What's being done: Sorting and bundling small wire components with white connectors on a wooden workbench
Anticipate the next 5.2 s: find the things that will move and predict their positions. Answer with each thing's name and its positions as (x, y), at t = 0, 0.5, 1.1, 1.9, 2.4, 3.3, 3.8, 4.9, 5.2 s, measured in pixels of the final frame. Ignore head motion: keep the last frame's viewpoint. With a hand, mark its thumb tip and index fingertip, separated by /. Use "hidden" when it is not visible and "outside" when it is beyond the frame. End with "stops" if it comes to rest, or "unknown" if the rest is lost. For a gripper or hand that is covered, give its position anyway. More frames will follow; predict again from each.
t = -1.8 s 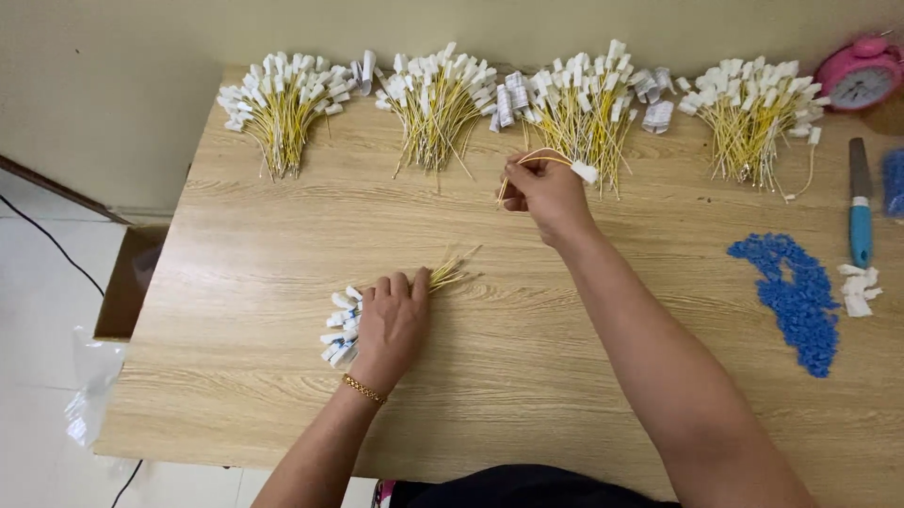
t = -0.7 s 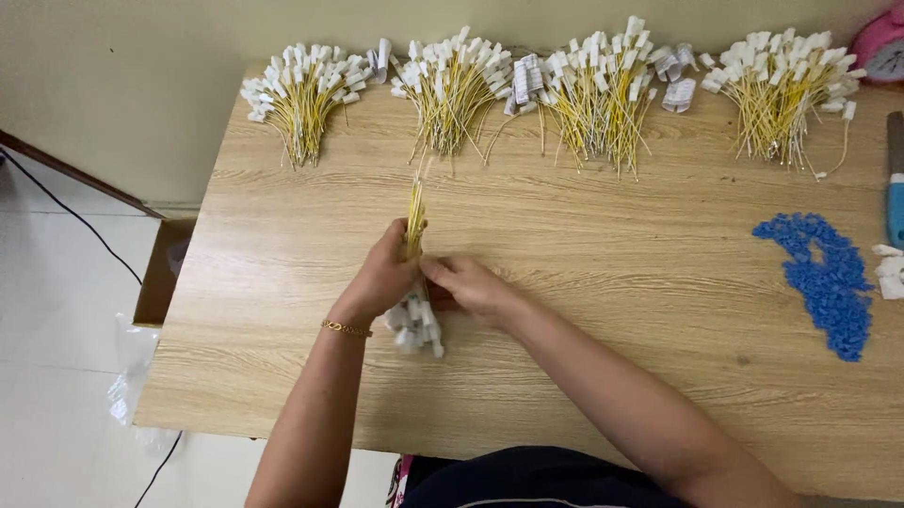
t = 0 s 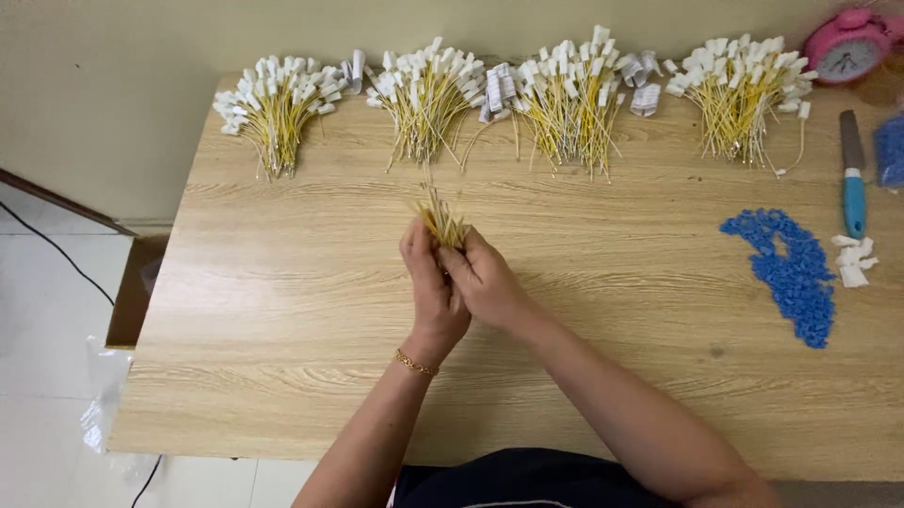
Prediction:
small bundle of yellow wires with white and blue connectors: (446, 247) (468, 261) (510, 255) (525, 257) (532, 255) (526, 256) (523, 263) (612, 266) (707, 271)
left hand: (460, 259)/(422, 214) (496, 295)/(432, 230) (494, 276)/(473, 227) (508, 253)/(505, 243) (500, 252)/(499, 242) (535, 286)/(524, 239) (537, 281)/(542, 264) (545, 222)/(573, 217) (593, 213)/(612, 210)
right hand: (440, 244)/(430, 245) (453, 268)/(465, 238) (496, 243)/(502, 228) (517, 233)/(510, 227) (535, 227)/(537, 213) (508, 238)/(512, 219) (493, 281)/(502, 235) (665, 218)/(638, 230) (731, 232)/(683, 247)

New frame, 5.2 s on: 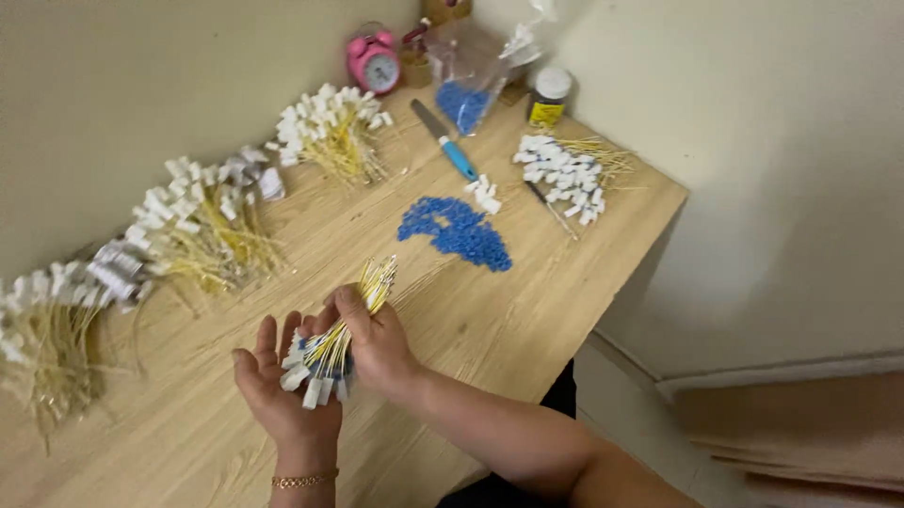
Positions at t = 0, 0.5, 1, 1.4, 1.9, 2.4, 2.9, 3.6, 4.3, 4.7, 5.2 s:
small bundle of yellow wires with white and blue connectors: (339, 336) (553, 144) (554, 111) (546, 128) (537, 131) (529, 133) stops
left hand: (237, 354)/(270, 323) (319, 355)/(291, 334) (328, 352)/(299, 334) (332, 353)/(304, 328) (332, 353)/(302, 335) (326, 361)/(296, 340) (324, 361)/(289, 338) (323, 372)/(296, 344) outside outside outside
right hand: (340, 286)/(324, 321) (567, 107)/(557, 114) (557, 80)/(558, 90) (554, 105)/(554, 110) (539, 96)/(551, 124) (322, 166)/(376, 122) (286, 161)/(325, 114) (306, 172)/(334, 127) (332, 310)/(331, 277) (338, 309)/(335, 280) (326, 321)/(324, 296)

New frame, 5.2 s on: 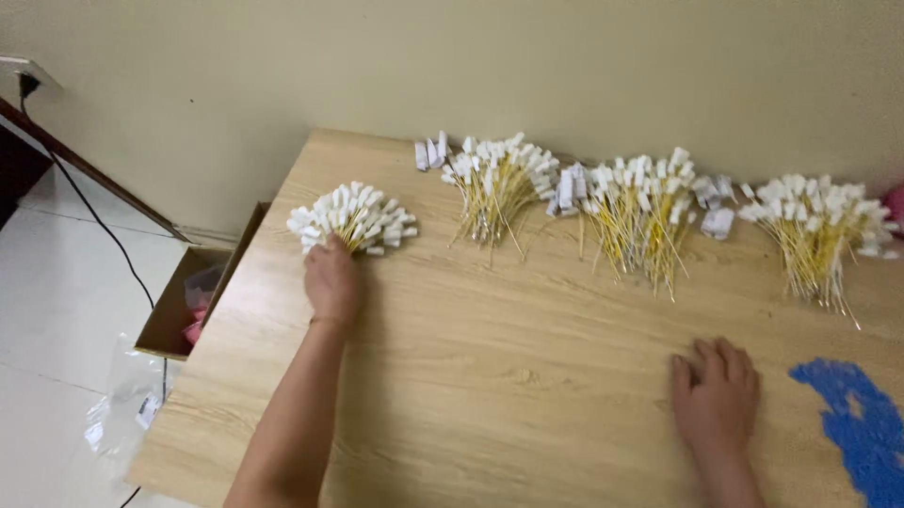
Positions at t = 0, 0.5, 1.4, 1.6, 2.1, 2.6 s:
large bundle of yellow wires with white connectors: (347, 230) (505, 363) (614, 381) (597, 367) (651, 360) (651, 367)
small bunch of blue plastic clips: (887, 494) (887, 494) (887, 494) (887, 494) (884, 484) (788, 476)
left hand: (334, 261)/(331, 241) (507, 413)/(489, 373) (613, 462)/(631, 381) (626, 454)/(615, 373) (635, 443)/(619, 385) (607, 446)/(621, 422)
right hand: (680, 363)/(697, 344) (583, 446)/(606, 414) (624, 369)/(656, 339) (606, 362)/(617, 323) (874, 493)/(887, 471) outside/(859, 493)

